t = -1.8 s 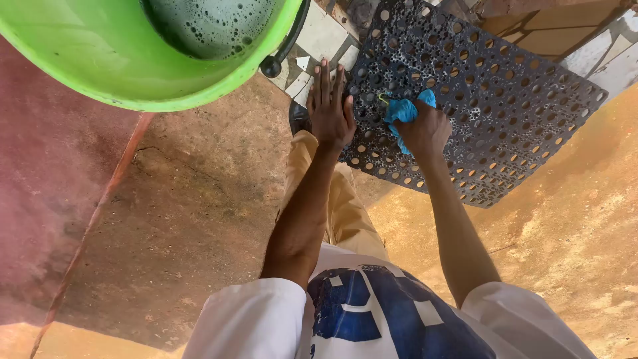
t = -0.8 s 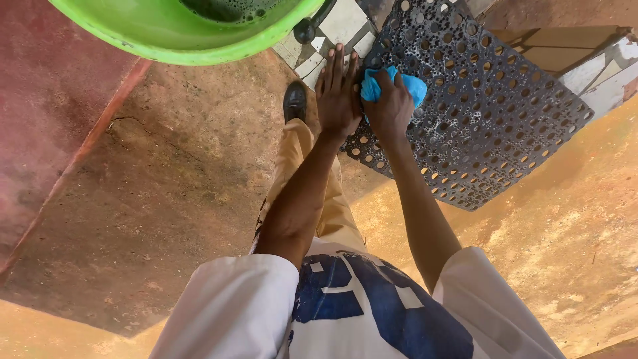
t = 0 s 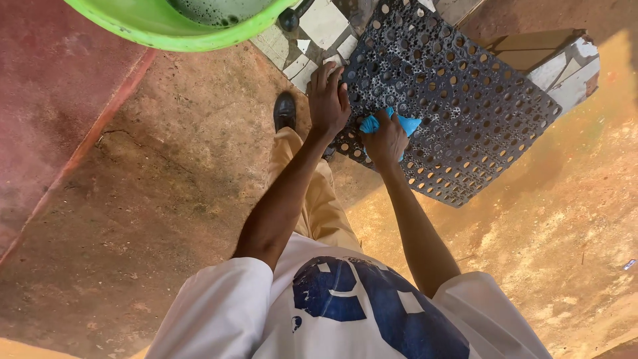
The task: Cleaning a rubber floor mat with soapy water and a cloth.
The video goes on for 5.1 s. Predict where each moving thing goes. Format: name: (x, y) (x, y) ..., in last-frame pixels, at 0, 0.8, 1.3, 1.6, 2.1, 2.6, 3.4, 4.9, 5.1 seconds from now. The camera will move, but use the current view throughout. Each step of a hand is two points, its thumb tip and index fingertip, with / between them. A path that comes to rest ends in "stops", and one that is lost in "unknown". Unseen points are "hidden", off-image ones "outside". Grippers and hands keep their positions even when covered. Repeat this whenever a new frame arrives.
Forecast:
black perforated rubber mat: (442, 103) (442, 103) (442, 103) (442, 103) (447, 102) (446, 89) (453, 118) (441, 151) (450, 166)
blue cloth: (390, 124) (352, 127) (410, 164) (387, 117) (376, 115) (344, 95) (435, 160) (407, 197) (392, 206)
left hand: (343, 87)/(341, 70) (336, 88)/(348, 68) (330, 94)/(346, 71) (324, 101)/(337, 86) (337, 123)/(327, 93) (332, 117)/(328, 96) (334, 126)/(327, 92) (350, 133)/(340, 139) (366, 145)/(353, 146)
right hand: (362, 128)/(375, 119) (334, 136)/(339, 124) (391, 155)/(401, 154) (373, 115)/(385, 109) (363, 123)/(371, 103) (329, 102)/(335, 85) (414, 160)/(445, 145) (396, 197)/(411, 193) (360, 215)/(397, 186)

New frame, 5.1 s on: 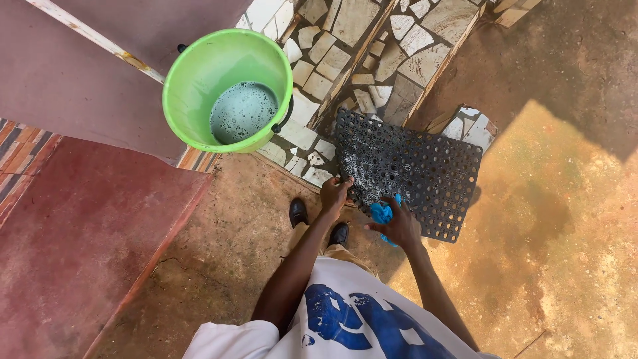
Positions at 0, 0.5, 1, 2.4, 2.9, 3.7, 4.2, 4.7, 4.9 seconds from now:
black perforated rubber mat: (409, 173) (424, 167) (435, 119) (367, 167) stops
blue cloth: (385, 213) (422, 170) (496, 175) (361, 169) (240, 102) (322, 111) (403, 197) (384, 176) (395, 179)
left hand: (352, 179)/(346, 185) (349, 166)/(355, 166) (367, 171)/(364, 156) (199, 125)/(200, 117) (177, 106)/(176, 93) (177, 107)/(179, 97) (338, 155)/(336, 140) (337, 160)/(328, 147) (336, 161)/(328, 148)
right hand: (364, 226)/(384, 200) (411, 171)/(416, 161) (518, 149)/(523, 137) (363, 157)/(368, 147) (235, 113)/(233, 90) (320, 98)/(321, 90) (410, 187)/(408, 187) (384, 177)/(386, 170) (384, 180)/(382, 178)

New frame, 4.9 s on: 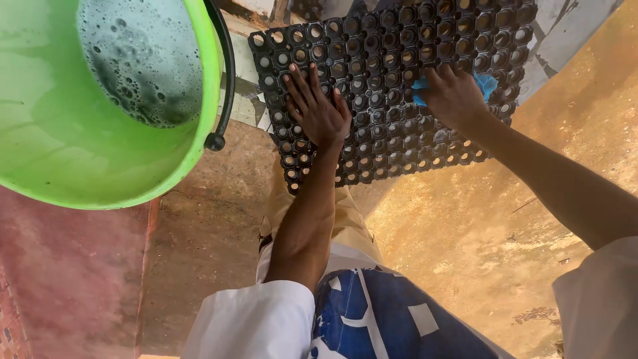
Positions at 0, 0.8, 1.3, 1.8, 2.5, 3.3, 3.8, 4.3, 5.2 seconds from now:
blue cloth: (454, 90) (450, 75) (450, 78) (444, 88) (449, 89) (447, 94) (453, 93) (449, 88) (476, 96)
left hand: (332, 87)/(308, 63) (331, 84)/(306, 61) (332, 83)/(307, 60) (332, 83)/(307, 60) (334, 79)/(309, 53) (332, 87)/(307, 63) (340, 84)/(316, 58) (342, 84)/(318, 59) (347, 76)/(323, 50)
right hand: (430, 92)/(426, 90) (432, 81)/(413, 84) (431, 80)/(418, 68) (430, 84)/(445, 75) (429, 91)/(437, 81) (429, 87)/(437, 79) (441, 92)/(446, 82) (437, 97)/(442, 74) (470, 95)/(476, 89)

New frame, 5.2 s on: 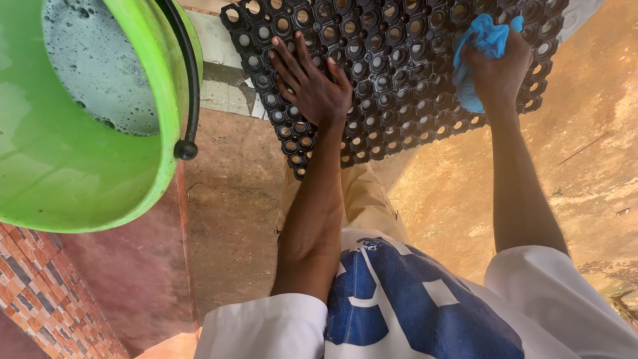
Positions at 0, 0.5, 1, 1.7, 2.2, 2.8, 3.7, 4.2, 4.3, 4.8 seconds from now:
blue cloth: (481, 52) (461, 47) (454, 52) (432, 37) (418, 44) (428, 37) (435, 25) (435, 22) (435, 26) (443, 19)
left hand: (326, 57)/(295, 34) (326, 59)/(296, 36) (315, 62)/(284, 38) (308, 65)/(277, 42) (303, 63)/(270, 40) (313, 61)/(281, 35) (314, 57)/(281, 32) (316, 53)/(283, 30) stops
right hand: (474, 52)/(480, 43) (441, 44)/(441, 17) (431, 47)/(449, 37) (403, 64)/(409, 25) (401, 54)/(422, 18) (410, 59)/(411, 12) (412, 52)/(411, 17) (408, 39)/(429, 2) (407, 42)/(420, 6) (416, 40)/(423, 8)

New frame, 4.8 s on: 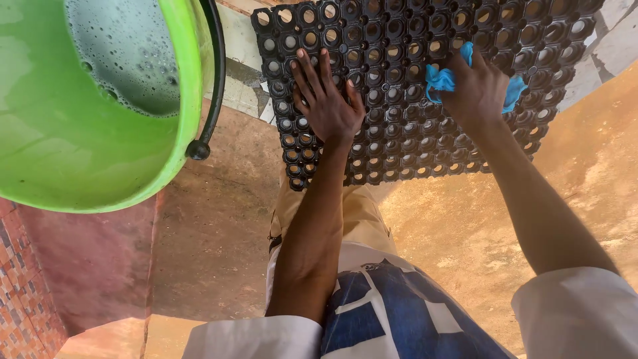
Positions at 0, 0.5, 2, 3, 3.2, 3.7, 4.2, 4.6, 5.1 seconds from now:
blue cloth: (467, 82) (453, 79) (468, 75) (450, 94) (448, 96) (449, 136) (432, 135) (400, 150) (412, 145)
left hand: (345, 79)/(319, 50) (342, 80)/(318, 51) (350, 83)/(326, 53) (357, 82)/(333, 52) (358, 83)/(334, 53) (360, 84)/(338, 54) (362, 88)/(340, 57) (362, 83)/(340, 49) (428, 155)/(440, 130)
right hand: (437, 93)/(451, 67) (427, 91)/(442, 60) (416, 93)/(421, 74) (425, 103)/(439, 80) (429, 97)/(434, 69) (441, 127)/(449, 127) (433, 116)/(438, 127) (426, 142)/(441, 137) (434, 154)/(442, 137)

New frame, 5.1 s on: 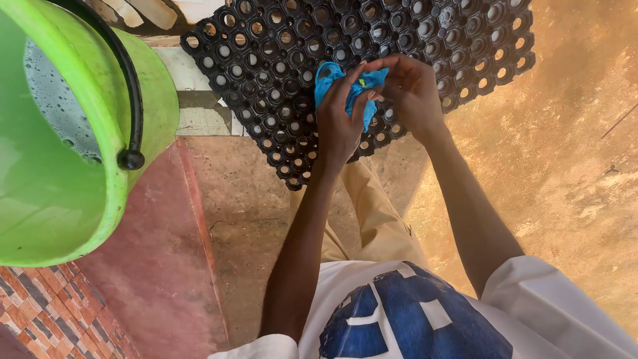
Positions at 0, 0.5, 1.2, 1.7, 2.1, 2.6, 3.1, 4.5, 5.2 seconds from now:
blue cloth: (349, 92) (337, 71) (321, 80) (325, 82) (333, 87) (330, 93) (340, 95) (336, 94) (351, 83)
left hand: (367, 91)/(362, 63) (365, 32)/(361, 20) (354, 37)/(349, 40) (359, 43)/(358, 39) (363, 43)/(358, 43) (360, 46)/(355, 45) (369, 42)/(367, 39) (354, 78)/(349, 57) (309, 38)/(293, 10)
right hand: (377, 87)/(371, 68) (440, 37)/(457, 8) (434, 43)/(449, 13) (433, 45)/(447, 16) (434, 47)/(447, 16) (431, 47)/(459, 8) (435, 43)/(450, 16) (436, 42)/(452, 14) (445, 45)/(467, 7)

